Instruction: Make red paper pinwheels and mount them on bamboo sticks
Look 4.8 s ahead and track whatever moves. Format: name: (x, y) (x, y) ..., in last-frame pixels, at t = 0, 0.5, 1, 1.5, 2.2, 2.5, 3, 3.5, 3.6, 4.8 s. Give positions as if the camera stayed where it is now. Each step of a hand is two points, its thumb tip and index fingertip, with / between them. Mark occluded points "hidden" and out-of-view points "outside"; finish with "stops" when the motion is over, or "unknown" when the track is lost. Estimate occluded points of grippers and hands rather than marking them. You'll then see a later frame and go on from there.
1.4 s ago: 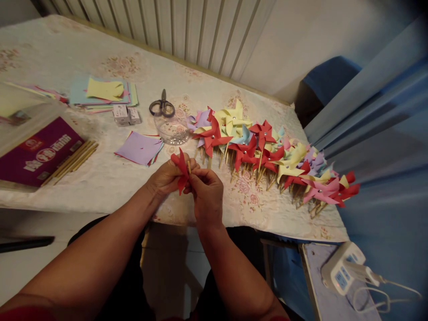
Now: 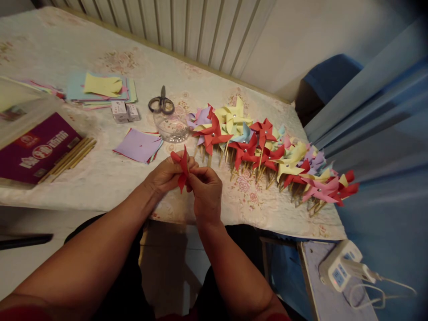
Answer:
red paper pinwheel on a bamboo stick: (183, 169) (188, 170) (185, 156) (178, 153) stops
left hand: (191, 166)/(181, 166) (193, 167)/(189, 165) (187, 154)/(187, 151) (179, 151)/(178, 149) stops
right hand: (186, 171)/(191, 174) (190, 172)/(193, 174) (195, 175)/(195, 174) (195, 179)/(193, 181) stops

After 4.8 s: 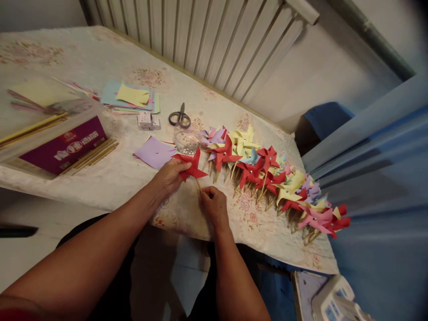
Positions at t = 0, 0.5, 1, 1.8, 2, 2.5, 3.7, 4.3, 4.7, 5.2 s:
red paper pinwheel on a bamboo stick: (193, 166) (193, 166) (193, 166) (192, 166) (194, 165) (201, 160) (201, 160) (202, 158) (199, 158) (198, 159)
left hand: (195, 165)/(192, 163) (195, 165)/(191, 164) (195, 165)/(191, 163) (194, 165)/(192, 163) (194, 163)/(191, 162) (194, 165)/(193, 163) (192, 164)/(187, 168) (203, 178)/(197, 178) stops

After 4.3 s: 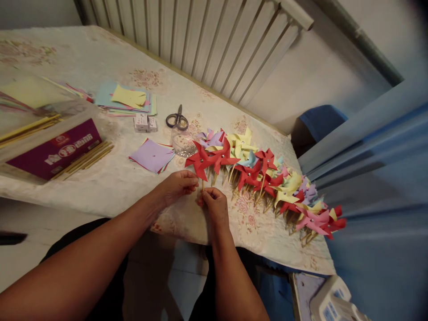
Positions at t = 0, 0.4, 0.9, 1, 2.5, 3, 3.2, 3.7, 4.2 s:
red paper pinwheel on a bamboo stick: (200, 161) (197, 161) (196, 162) (196, 162) (201, 159) (215, 186) (220, 191) (260, 186) (309, 174)
left hand: (201, 181)/(195, 181) (202, 179)/(196, 182) (200, 181)/(194, 182) (200, 181)/(194, 182) (187, 187)/(185, 189) (186, 194)/(186, 193) (186, 193)/(184, 191) (184, 191)/(182, 188) (183, 191)/(182, 188)
right hand: (202, 191)/(202, 194) (199, 192)/(198, 196) (198, 192)/(198, 196) (198, 192)/(198, 196) (203, 198)/(202, 199) (215, 228)/(214, 229) (218, 233)/(219, 234) (252, 232)/(248, 228) (290, 204)/(288, 204)

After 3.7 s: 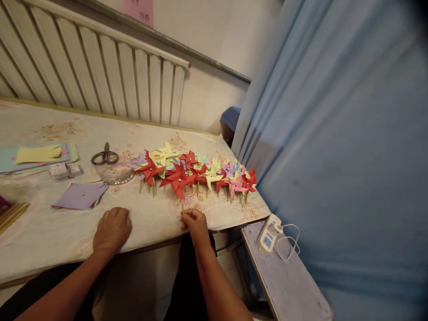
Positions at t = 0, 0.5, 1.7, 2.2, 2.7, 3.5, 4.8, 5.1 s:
red paper pinwheel on a bamboo stick: (179, 181) (209, 160) (207, 161) stops
right hand: (183, 215)/(182, 215) (206, 184)/(207, 184) (203, 177)/(205, 179) stops

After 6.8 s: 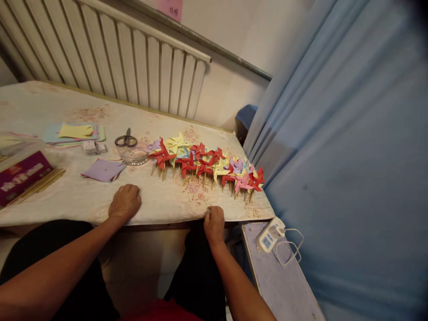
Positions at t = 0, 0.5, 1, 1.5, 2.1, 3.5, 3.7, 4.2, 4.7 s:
left hand: (137, 193)/(138, 193) (137, 194)/(139, 193) (137, 195)/(139, 195) (137, 195)/(139, 195) (138, 194)/(138, 195) (138, 196)/(142, 196) (140, 195)/(143, 195) (143, 195)/(146, 196) (139, 207)/(134, 214)
right hand: (210, 213)/(206, 210) (199, 210)/(197, 211) (196, 209)/(194, 211) (196, 209)/(193, 211) (196, 208)/(194, 210) (193, 209)/(191, 211) (190, 209)/(188, 211) (177, 201)/(175, 202) (119, 181)/(114, 179)

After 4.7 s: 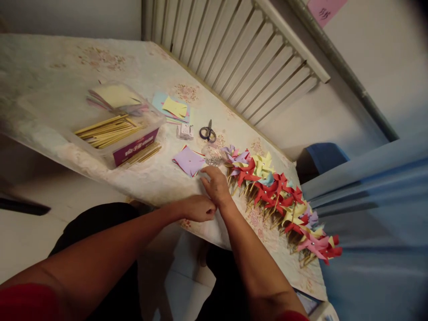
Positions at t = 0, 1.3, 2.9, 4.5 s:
purple paper square: (189, 160) (199, 149) (185, 150) (173, 137)
red and light blue paper squares: hidden (183, 161) (183, 161) (196, 156)
left hand: (211, 214)/(206, 220) (210, 194)/(208, 195) (183, 152)/(181, 154) (169, 139)/(169, 139)
right hand: (203, 177)/(199, 173) (210, 156)/(209, 158) (212, 178)/(209, 173) (211, 159)/(208, 160)

